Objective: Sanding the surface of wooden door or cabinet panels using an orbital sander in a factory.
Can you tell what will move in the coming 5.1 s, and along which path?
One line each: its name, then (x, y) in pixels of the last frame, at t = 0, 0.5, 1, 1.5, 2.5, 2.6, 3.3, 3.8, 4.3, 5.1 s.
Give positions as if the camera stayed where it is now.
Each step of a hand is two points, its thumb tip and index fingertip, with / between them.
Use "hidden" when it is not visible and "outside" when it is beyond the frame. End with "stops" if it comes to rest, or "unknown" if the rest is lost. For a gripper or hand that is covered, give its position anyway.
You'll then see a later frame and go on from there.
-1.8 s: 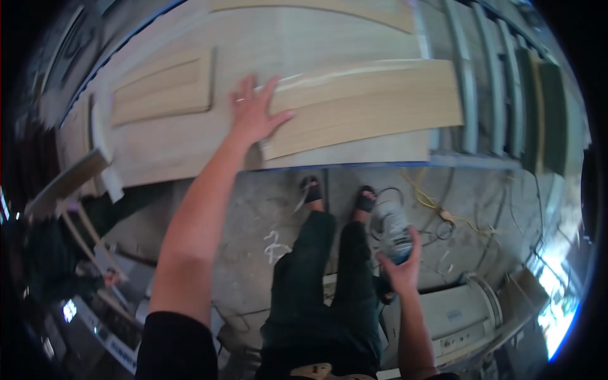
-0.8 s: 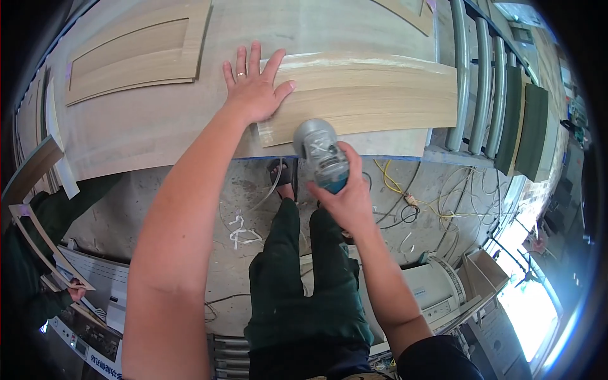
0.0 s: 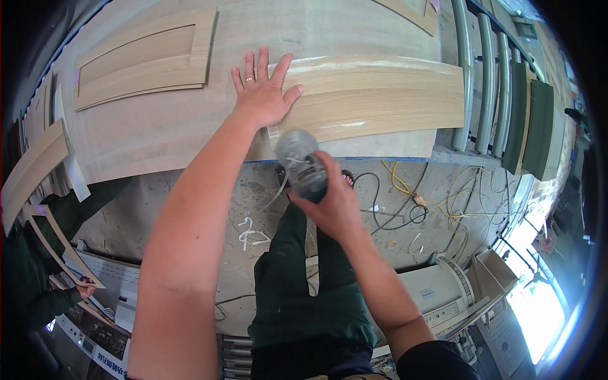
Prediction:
teal and grey corded sander: (304, 168) (394, 156) (374, 160) (458, 152) (448, 149) (437, 151) (440, 149) (435, 153) (420, 150) (397, 153)
right hand: (294, 202)/(317, 155) (380, 174)/(410, 145) (366, 186)/(392, 147) (444, 160)/(465, 142) (441, 166)/(460, 142) (431, 172)/(449, 141) (434, 169)/(452, 140) (428, 170)/(448, 145) (413, 175)/(431, 141) (391, 180)/(409, 142)

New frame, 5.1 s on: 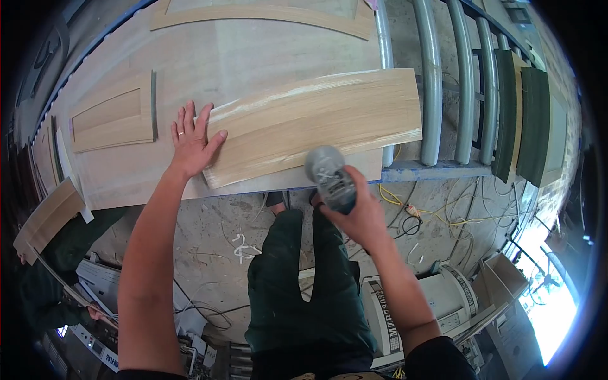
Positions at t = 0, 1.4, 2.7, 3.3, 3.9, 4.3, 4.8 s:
teal and grey corded sander: (333, 181) (290, 194) (413, 234) (428, 240) (383, 248) (337, 247) (346, 234)
long flat wooden panel: (312, 122) (311, 120) (320, 116) (284, 121) (281, 133) (292, 142) hidden
left hand: (223, 134)/(208, 105) (224, 132)/(209, 104) (341, 159)/(360, 92) (314, 155)/(343, 170) (303, 155)/(294, 101) (310, 148)/(281, 92) unknown
right hand: (326, 211)/(348, 168) (286, 223)/(307, 182) (401, 253)/(426, 229) (419, 252)/(441, 236) (369, 267)/(398, 239) (333, 271)/(349, 236) (340, 257)/(358, 222)

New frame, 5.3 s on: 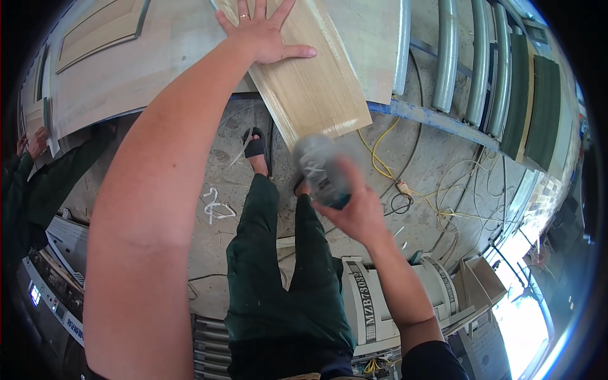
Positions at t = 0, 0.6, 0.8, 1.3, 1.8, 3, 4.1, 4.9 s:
teal and grey corded sander: (323, 173) (373, 155) (343, 164) (359, 157) (318, 174) (319, 175) (396, 249) (448, 191)
long flat wooden panel: hidden hidden (292, 55) hidden hidden hidden (268, 23) (295, 28)
right hand: (319, 205)/(342, 157) (356, 180)/(389, 142) (335, 193)/(364, 151) (348, 186)/(378, 142) (317, 205)/(343, 158) (316, 206)/(338, 159) (376, 258)/(414, 246) (434, 204)/(461, 190)

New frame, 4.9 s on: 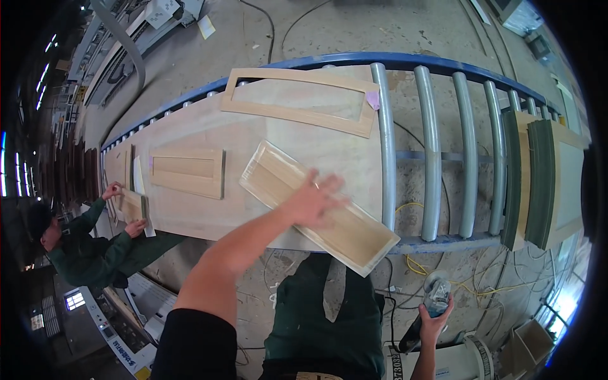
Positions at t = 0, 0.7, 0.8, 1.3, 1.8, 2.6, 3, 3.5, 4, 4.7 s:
teal and grey corded sander: (436, 297) (402, 323) (397, 327) (365, 341) (371, 338) (368, 333) (354, 305) (274, 263) (240, 227) (239, 218)
long wooden door frame with pink sticker: (301, 101) (295, 113) (296, 114) (283, 85) (317, 166) (324, 207) stops
left hand: (321, 221)/(345, 201) (286, 136)/(291, 123) (280, 135)/(285, 123) (278, 79)/(274, 80) (297, 173)/(302, 164) (316, 248)/(329, 236) (316, 304)/(320, 287) (296, 314)/(308, 303) (262, 257)/(255, 251) (261, 241)/(241, 235)
right hand: (422, 309)/(450, 294) (386, 333)/(418, 323) (379, 334)/(412, 327) (349, 345)/(384, 341) (352, 343)/(387, 338) (351, 339)/(385, 333) (343, 317)/(378, 302) (274, 270)/(288, 245) (289, 276)/(294, 262) (398, 281)/(411, 277)

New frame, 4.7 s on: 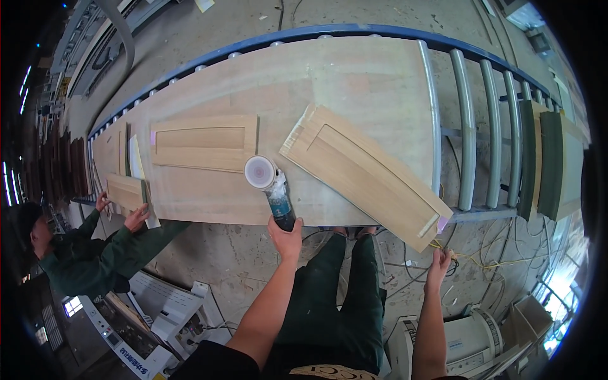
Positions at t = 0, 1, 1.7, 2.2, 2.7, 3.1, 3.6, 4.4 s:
long flat wooden panel: (369, 178) (369, 184) (418, 252) (431, 322) (447, 328) (475, 325) (559, 264) (574, 178)
long wooden door frame with pink sticker: (369, 178) (368, 183) (416, 250) (429, 317) (445, 323) (473, 321) (558, 263) (573, 177)
left hand: (300, 220)/(275, 214) (302, 129)/(282, 118) (352, 136)/(335, 121) (396, 183)/(380, 161) (395, 142)/(374, 120) (423, 129)/(402, 112) (500, 112)/(486, 76) (361, 304)/(352, 294)
right hand: (436, 252)/(444, 248) (403, 228)/(418, 220) (429, 310)/(427, 304) (428, 352)/(432, 341) (445, 365)/(444, 346) (463, 361)/(461, 345) (527, 303)/(524, 289) (562, 214)/(557, 207)

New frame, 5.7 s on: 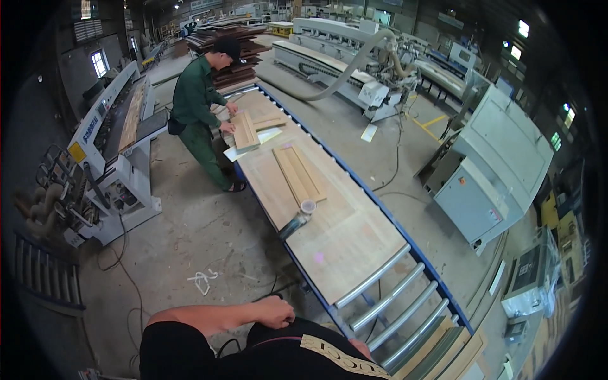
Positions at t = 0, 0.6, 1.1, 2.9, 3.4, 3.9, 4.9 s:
teal and grey corded sander: (298, 219) (298, 219) (298, 219) (300, 222) (297, 219) (298, 229) (321, 331)
left hand: (284, 324)/(288, 321) (256, 300)/(262, 299) (294, 308)/(300, 311) (287, 238)/(280, 225) (296, 236)/(294, 231) (297, 239)/(294, 239) (290, 332)/(315, 321)
right hand: (342, 351)/(341, 346) (327, 320)/(324, 320) (331, 341)/(331, 340) (292, 300)/(293, 303) (254, 311)/(254, 314) (229, 325)/(228, 326) (309, 332)/(320, 332)

